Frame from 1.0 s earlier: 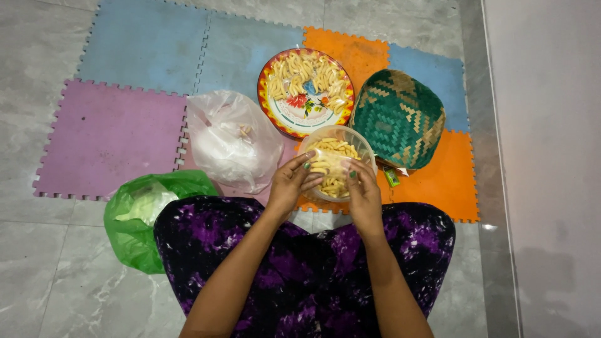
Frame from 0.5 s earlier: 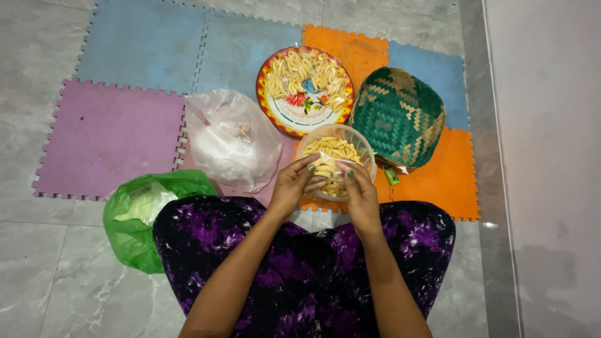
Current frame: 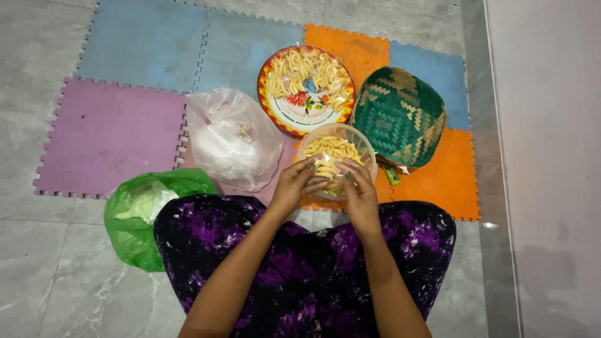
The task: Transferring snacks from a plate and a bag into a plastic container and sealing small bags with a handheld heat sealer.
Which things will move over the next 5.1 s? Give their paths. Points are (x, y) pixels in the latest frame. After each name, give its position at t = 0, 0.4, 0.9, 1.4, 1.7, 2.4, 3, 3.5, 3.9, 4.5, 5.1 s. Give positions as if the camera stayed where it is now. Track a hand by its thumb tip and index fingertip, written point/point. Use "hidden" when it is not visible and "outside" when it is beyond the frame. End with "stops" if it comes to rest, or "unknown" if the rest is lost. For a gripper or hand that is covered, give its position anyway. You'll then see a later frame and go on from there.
small clear plastic bag of snack sticks: (326, 167) (324, 169) (324, 167) (323, 167) (323, 168) (323, 166) (307, 151) (298, 146) stops
left hand: (311, 170)/(317, 157) (310, 170)/(316, 157) (309, 169)/(313, 157) (308, 168)/(314, 156) (312, 169)/(315, 156) (307, 167)/(312, 154) (285, 154)/(289, 143) (275, 149)/(280, 137) stops
right hand: (347, 171)/(336, 162) (335, 174)/(329, 163) (336, 179)/(334, 166) (334, 182)/(332, 160) (328, 182)/(327, 160) (333, 184)/(330, 165) (390, 160)/(391, 147) (356, 168)/(349, 161) (345, 171)/(334, 162) stops

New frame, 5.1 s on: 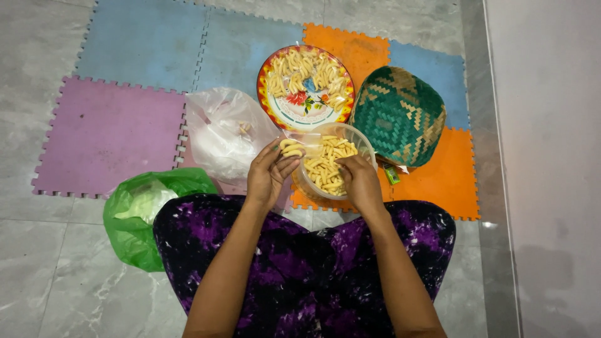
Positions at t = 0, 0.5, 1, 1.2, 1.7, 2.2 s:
small clear plastic bag of snack sticks: (299, 146) (302, 148) (305, 150) (308, 151) (315, 155) (318, 158)
yellow snack stick: hidden (345, 164) (360, 155) (356, 156) (347, 156) (340, 160)
left hand: (276, 149)/(282, 137) (279, 150)/(285, 139) (286, 152)/(289, 141) (288, 152)/(291, 142) (294, 157)/(297, 147) (297, 157)/(300, 149)
right hand: (342, 171)/(335, 164) (349, 164)/(343, 156) (361, 159)/(362, 150) (355, 159)/(358, 151) (352, 159)/(351, 152) (346, 164)/(347, 156)

